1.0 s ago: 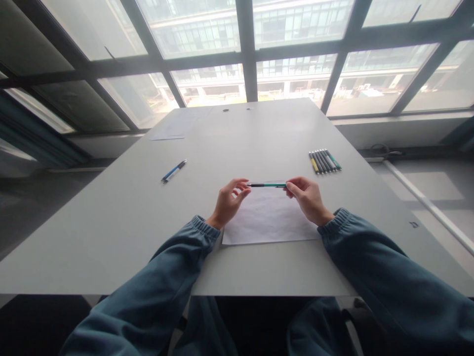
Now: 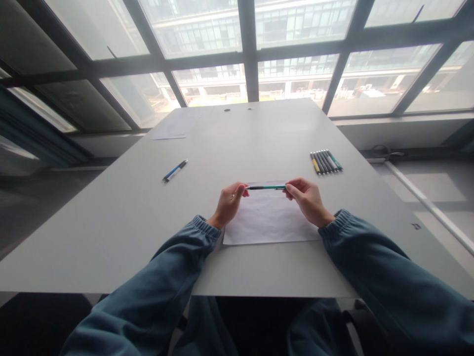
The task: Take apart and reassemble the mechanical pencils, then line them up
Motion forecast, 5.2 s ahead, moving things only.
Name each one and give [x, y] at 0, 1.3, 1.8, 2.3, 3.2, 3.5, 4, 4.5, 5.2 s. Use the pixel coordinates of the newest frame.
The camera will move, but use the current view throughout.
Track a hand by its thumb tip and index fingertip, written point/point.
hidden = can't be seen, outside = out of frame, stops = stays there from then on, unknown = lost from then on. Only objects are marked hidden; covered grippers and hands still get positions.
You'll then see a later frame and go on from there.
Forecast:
green and black pencil barrel: [268, 188] [267, 188] [268, 187] [268, 186] [268, 186] [268, 187] [270, 185] [269, 187] [282, 182]
left hand: [244, 185]/[249, 192] [248, 186]/[246, 198] [241, 184]/[248, 185] [251, 190]/[249, 182] [247, 186]/[249, 189] [244, 184]/[245, 196] [245, 184]/[245, 180] [252, 190]/[250, 183] [243, 184]/[242, 186]
right hand: [286, 186]/[287, 187] [285, 186]/[287, 187] [286, 185]/[287, 186] [286, 185]/[287, 187] [286, 185]/[287, 187] [287, 186]/[287, 187] [289, 184]/[290, 186] [287, 184]/[289, 186] [300, 180]/[299, 179]

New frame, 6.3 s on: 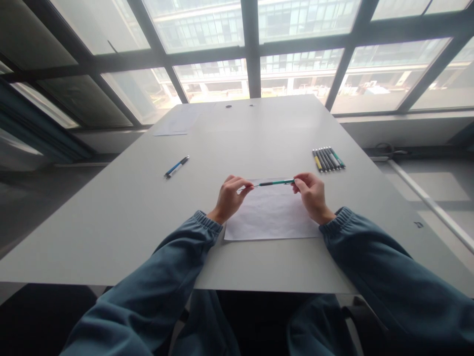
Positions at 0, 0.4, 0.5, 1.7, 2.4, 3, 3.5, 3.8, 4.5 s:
green and black pencil barrel: [278, 182] [288, 173] [284, 176] [274, 188] stops
thin inner refill tube: [256, 186] [250, 183] [254, 188] [261, 198] stops
left hand: [254, 187]/[253, 189] [249, 185]/[248, 187] [254, 189]/[252, 191] [263, 202]/[264, 200] [250, 189]/[250, 188] [247, 185]/[248, 180] [238, 184]/[243, 176] stops
right hand: [295, 179]/[295, 179] [305, 174]/[305, 173] [300, 176]/[301, 175] [288, 186]/[288, 186] [291, 182]/[288, 185] [293, 181]/[289, 182] [304, 182]/[294, 175] stops

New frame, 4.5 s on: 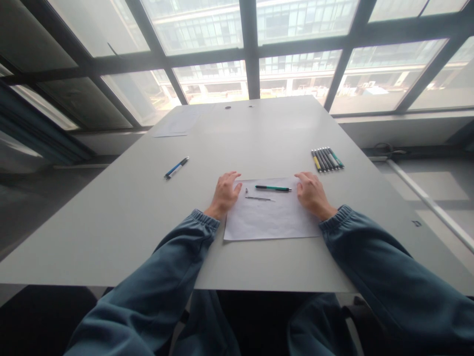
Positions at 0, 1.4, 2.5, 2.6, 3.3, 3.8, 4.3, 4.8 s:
thin inner refill tube: [259, 199] [262, 198] [270, 184] [270, 184] [268, 189] [265, 190] stops
left hand: [239, 184]/[241, 175] [257, 192]/[258, 193] [254, 187]/[253, 182] [254, 187]/[253, 182] [255, 189]/[255, 183] [258, 191]/[258, 185] [258, 191]/[259, 186] [260, 194]/[259, 186]
right hand: [299, 183]/[294, 176] [275, 198]/[275, 202] [285, 185]/[284, 190] [285, 185]/[284, 190] [283, 187]/[283, 192] [279, 192]/[278, 195] stops

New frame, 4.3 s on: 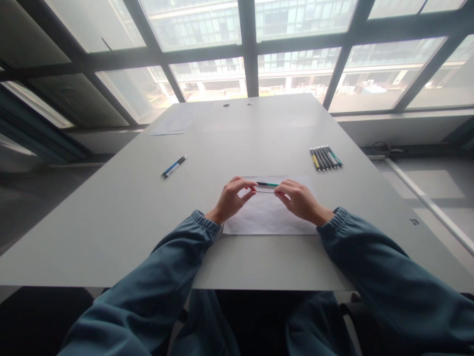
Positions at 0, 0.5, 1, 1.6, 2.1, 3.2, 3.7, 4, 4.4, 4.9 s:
thin inner refill tube: [263, 192] [262, 192] [270, 181] [269, 183] [269, 185] [265, 188] [263, 193] [264, 192] [264, 190] [262, 182]
left hand: [256, 192]/[258, 186] [258, 194]/[258, 186] [247, 187]/[248, 180] [248, 185]/[248, 184] [252, 185]/[250, 183] [256, 190]/[255, 186] [259, 195]/[259, 194] [257, 194]/[258, 196] [256, 192]/[257, 192] [251, 185]/[251, 187]
right hand: [277, 193]/[276, 198] [277, 192]/[276, 198] [283, 185]/[281, 190] unknown

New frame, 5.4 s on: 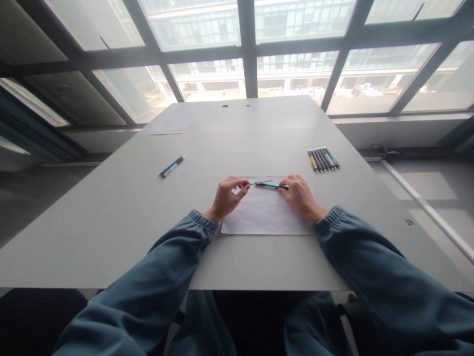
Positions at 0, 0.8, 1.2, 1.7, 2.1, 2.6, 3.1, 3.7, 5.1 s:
green and black pencil barrel: [272, 186] [281, 174] [281, 175] [280, 176] [274, 180] [269, 183] [268, 184] stops
thin inner refill tube: [261, 182] [247, 174] [246, 174] [248, 175] [251, 181] [249, 184] hidden hidden hidden
left hand: [249, 186]/[249, 187] [237, 178]/[237, 179] [237, 178]/[238, 180] [237, 178]/[239, 180] [243, 182]/[245, 183] [246, 184]/[247, 186] [249, 187]/[249, 180] [247, 183]/[249, 182] [249, 187]/[248, 182]
right hand: [280, 189]/[279, 189] [290, 179]/[289, 178] [291, 179]/[289, 179] [291, 180]/[289, 180] [285, 182]/[283, 183] [282, 183]/[280, 185] [280, 185]/[279, 186] [280, 185]/[279, 186] [279, 184]/[277, 190]

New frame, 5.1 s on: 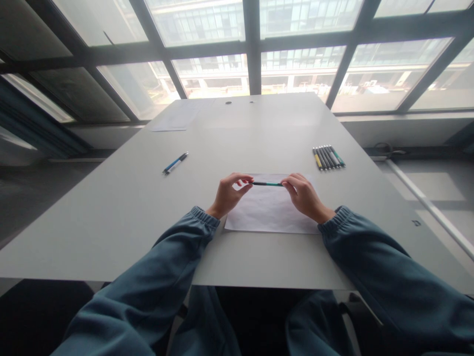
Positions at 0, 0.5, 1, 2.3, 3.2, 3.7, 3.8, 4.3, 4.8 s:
left hand: [253, 185]/[252, 180] [254, 187]/[255, 181] [249, 178]/[243, 196] [256, 188]/[254, 172] [253, 182]/[251, 195] [255, 185]/[256, 184] [256, 186]/[256, 183] [250, 179]/[250, 190] [254, 183]/[249, 194]

